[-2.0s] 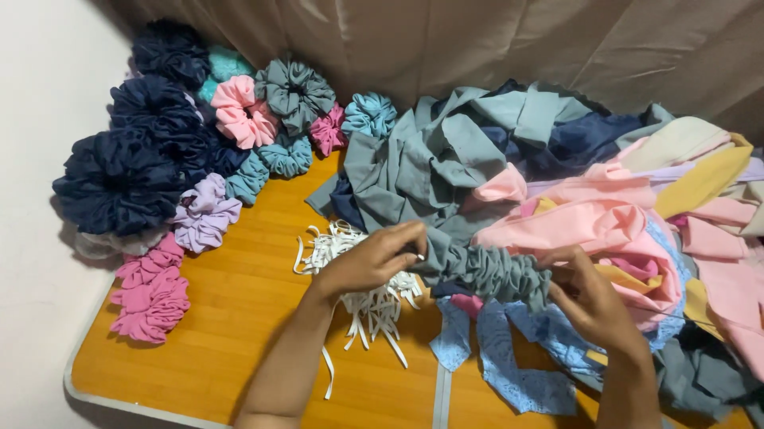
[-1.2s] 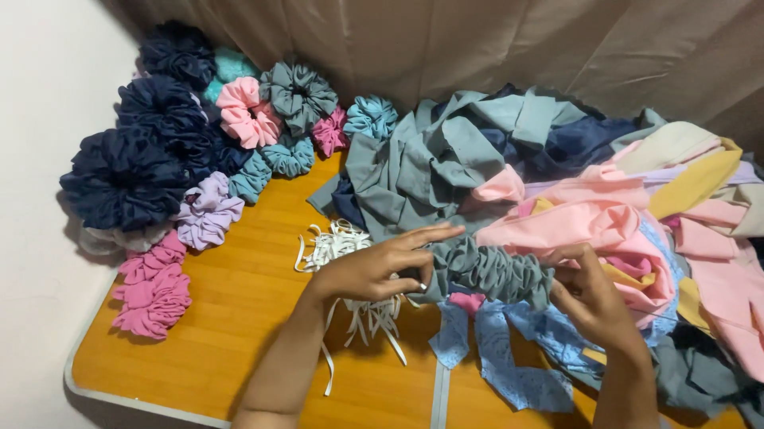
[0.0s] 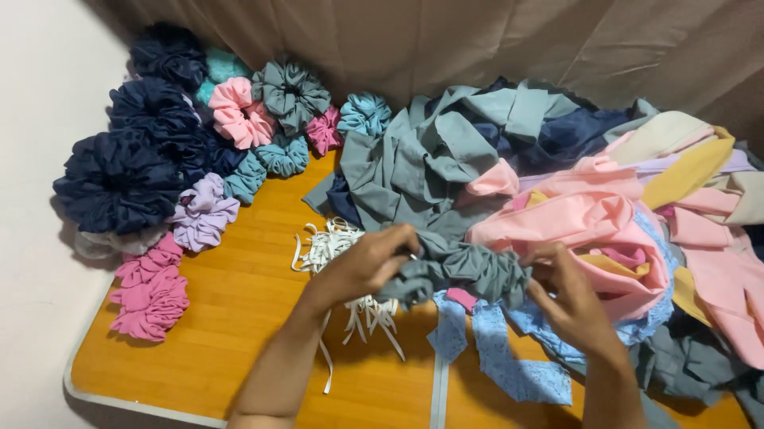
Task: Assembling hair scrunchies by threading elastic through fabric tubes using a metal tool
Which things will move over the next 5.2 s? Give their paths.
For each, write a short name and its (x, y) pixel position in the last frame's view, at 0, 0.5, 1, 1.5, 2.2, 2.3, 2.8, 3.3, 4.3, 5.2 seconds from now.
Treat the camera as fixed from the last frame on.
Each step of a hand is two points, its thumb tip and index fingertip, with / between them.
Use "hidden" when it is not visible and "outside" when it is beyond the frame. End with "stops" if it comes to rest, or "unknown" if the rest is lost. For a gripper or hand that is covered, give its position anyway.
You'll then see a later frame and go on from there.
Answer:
gray-green fabric tube: (460, 268) (455, 246) (430, 230) (462, 275) (430, 235) (458, 247) (454, 257) (471, 274) (451, 274) (427, 260)
white elastic strip: hidden hidden hidden (432, 265) hidden hidden hidden (438, 284) (421, 279) (413, 266)
left hand: (404, 258)/(413, 257) (384, 258)/(380, 262) (331, 225)/(339, 222) (430, 266)/(430, 266) (351, 209)/(357, 204) (395, 233)/(397, 231) (397, 242)/(409, 237) (435, 281)/(437, 279) (423, 280)/(421, 277) (390, 246)/(393, 241)
right hand: (527, 281)/(526, 265) (541, 274)/(544, 255) (572, 277)/(575, 254) (516, 275)/(514, 263) (528, 271)/(527, 251) (528, 265)/(528, 246) (516, 265)/(520, 244) (517, 276)/(518, 256) (502, 270)/(503, 257) (492, 267)/(489, 249)

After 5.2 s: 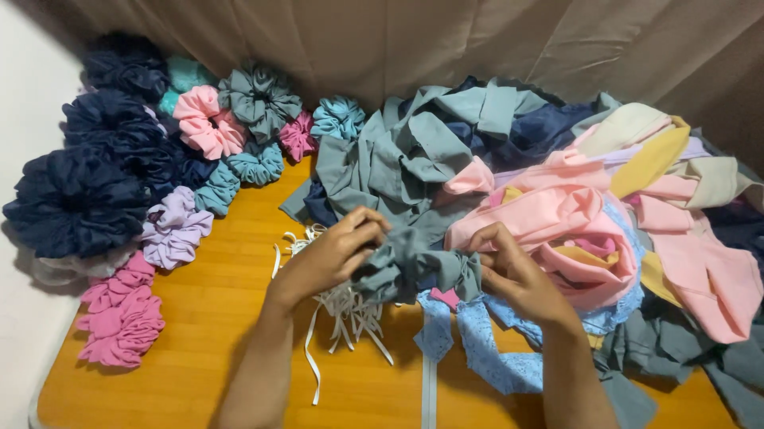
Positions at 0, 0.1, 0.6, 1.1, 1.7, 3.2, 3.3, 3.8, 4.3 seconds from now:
gray-green fabric tube: (412, 266) (433, 261) (430, 280) (392, 255) (433, 292) (400, 253) (400, 250) (423, 290) (409, 289)
white elastic strip: (398, 274) (397, 273) (425, 270) hidden hidden hidden hidden hidden hidden
left hand: (374, 255)/(377, 249) (398, 270)/(398, 271) (427, 268)/(429, 271) (346, 242)/(354, 242) (431, 278)/(429, 283) (373, 234)/(378, 234) (372, 227)/(378, 224) (422, 274)/(417, 280) (407, 261)/(403, 260)
right hand: (477, 268)/(472, 250) (477, 266)/(476, 247) (450, 264)/(448, 248) (485, 265)/(480, 249) (462, 266)/(457, 249) (462, 270)/(464, 247) (457, 264)/(461, 241) (455, 264)/(454, 247) (442, 266)/(441, 256)

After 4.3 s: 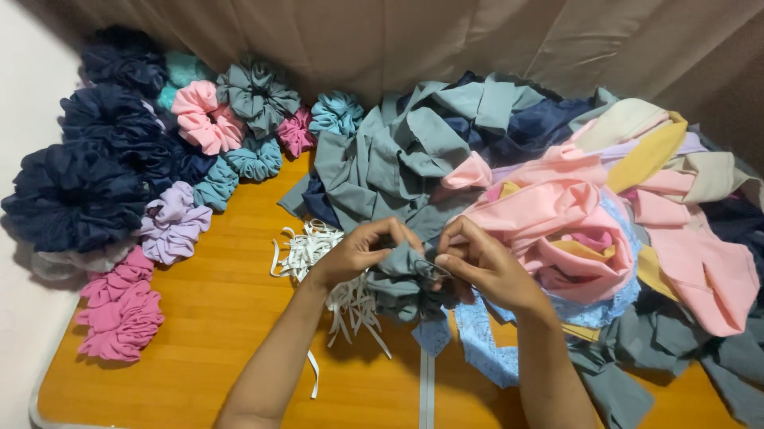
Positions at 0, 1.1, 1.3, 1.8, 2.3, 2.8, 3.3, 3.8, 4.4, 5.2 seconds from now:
gray-green fabric tube: (406, 284) (420, 269) (422, 269) (428, 275) (427, 266) (423, 268) (411, 266) (405, 268) (415, 277) (416, 278)
white elastic strip: hidden (433, 233) (437, 235) (431, 253) (427, 244) (422, 233) (413, 234) (411, 235) (430, 246) (428, 246)
thin metal threading tool: (446, 276) (476, 329) stops
left hand: (404, 256)/(400, 255) (428, 248)/(431, 252) (424, 253)/(432, 251) (428, 254)/(436, 254) (429, 241)/(433, 242) (425, 241)/(423, 231) (421, 233)/(416, 230) (416, 232)/(411, 230) (424, 244)/(418, 238) (423, 247)/(423, 249)
right hand: (439, 261)/(438, 251) (439, 256)/(438, 244) (439, 250)/(438, 231) (435, 244)/(426, 238) (439, 232)/(431, 233) (434, 237)/(434, 218) (428, 246)/(423, 235) (422, 249)/(421, 239) (421, 253)/(428, 236) (434, 248)/(433, 244)

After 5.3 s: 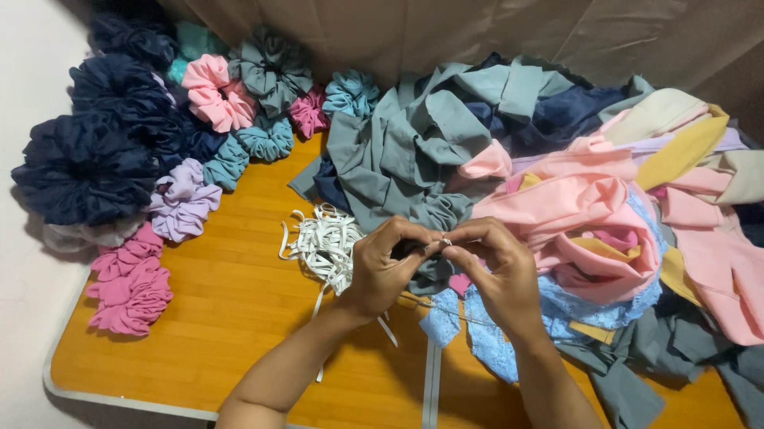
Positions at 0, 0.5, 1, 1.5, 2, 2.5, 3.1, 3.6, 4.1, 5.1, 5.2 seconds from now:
gray-green fabric tube: (430, 272) (435, 264) (438, 295) (452, 298) (456, 286) (456, 286) (457, 285) (452, 281) (442, 281) (446, 272) (444, 272)
white elastic strip: (445, 242) (439, 244) (448, 249) (475, 247) (473, 242) (473, 242) (470, 247) (463, 251) (457, 248) (464, 234) (463, 234)
left hand: (445, 240)/(436, 241) (430, 244)/(423, 233) (464, 268)/(454, 227) (462, 249)/(483, 251) (470, 257)/(468, 254) (466, 250)/(465, 254) (464, 254)/(455, 253) (459, 249)/(454, 252) (454, 246)/(451, 252) (459, 243)/(457, 239) (459, 245)/(457, 240)
right hand: (446, 248)/(448, 237) (443, 242)/(443, 239) (453, 247)/(451, 245) (501, 232)/(502, 231) (494, 228)/(493, 231) (467, 249)/(472, 213) (469, 236)/(478, 226) (468, 245)/(470, 236) (452, 259)/(459, 233) (462, 243)/(468, 231) (461, 239)/(467, 230)

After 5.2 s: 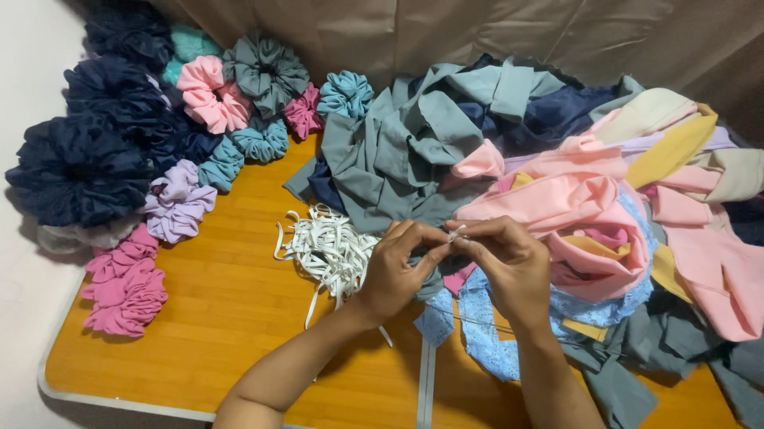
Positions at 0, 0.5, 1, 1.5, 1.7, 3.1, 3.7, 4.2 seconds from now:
gray-green fabric tube: (436, 272) (433, 270) (449, 285) (454, 311) (453, 314) (427, 266) (436, 269) (431, 279)
white elastic strip: (455, 235) (456, 236) (461, 248) (492, 251) (492, 252) (444, 227) (454, 242) (438, 250)
left hand: (450, 245)/(449, 241) (449, 247)/(446, 246) (457, 280)/(447, 257) (468, 260)/(477, 262) (470, 268)/(478, 265) (436, 237)/(437, 225) (437, 244)/(449, 242) (434, 244)/(443, 247)
right hand: (452, 239)/(459, 230) (457, 235)/(477, 215) (461, 243)/(473, 244) (523, 225)/(557, 236) (526, 225)/(556, 238) (463, 238)/(471, 263) (457, 242)/(460, 262) (444, 253)/(440, 234)

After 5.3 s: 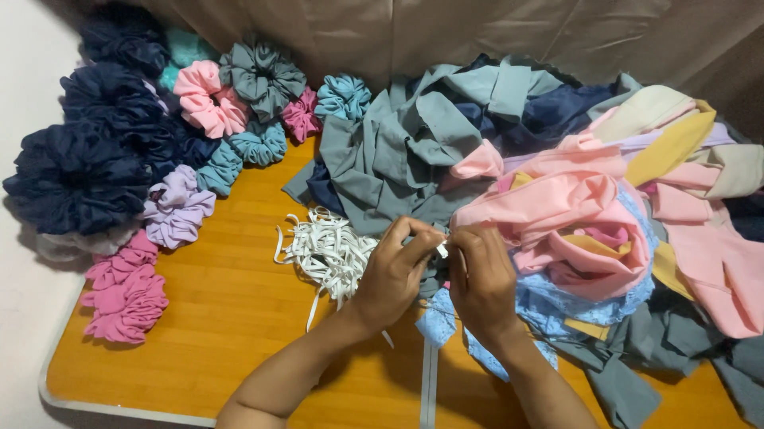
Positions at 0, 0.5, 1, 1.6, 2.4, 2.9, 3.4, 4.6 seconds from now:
gray-green fabric tube: (434, 274) (423, 266) (425, 266) (423, 266) (428, 284) (432, 277) (426, 276) (423, 307)
white elastic strip: (442, 249) (435, 237) (445, 236) (436, 235) (440, 242) (446, 243) hidden hidden
left hand: (433, 244)/(443, 245) (439, 239)/(427, 235) (438, 244)/(446, 240) (433, 233)/(442, 232) (435, 241)/(439, 237) (445, 248)/(438, 235) (439, 255)/(424, 246) (443, 285)/(441, 281)
right hand: (451, 239)/(447, 240) (445, 233)/(443, 239) (448, 237)/(445, 241) (443, 235)/(440, 237) (453, 234)/(449, 234) (455, 237)/(456, 233) (437, 267)/(434, 225) (445, 289)/(448, 281)

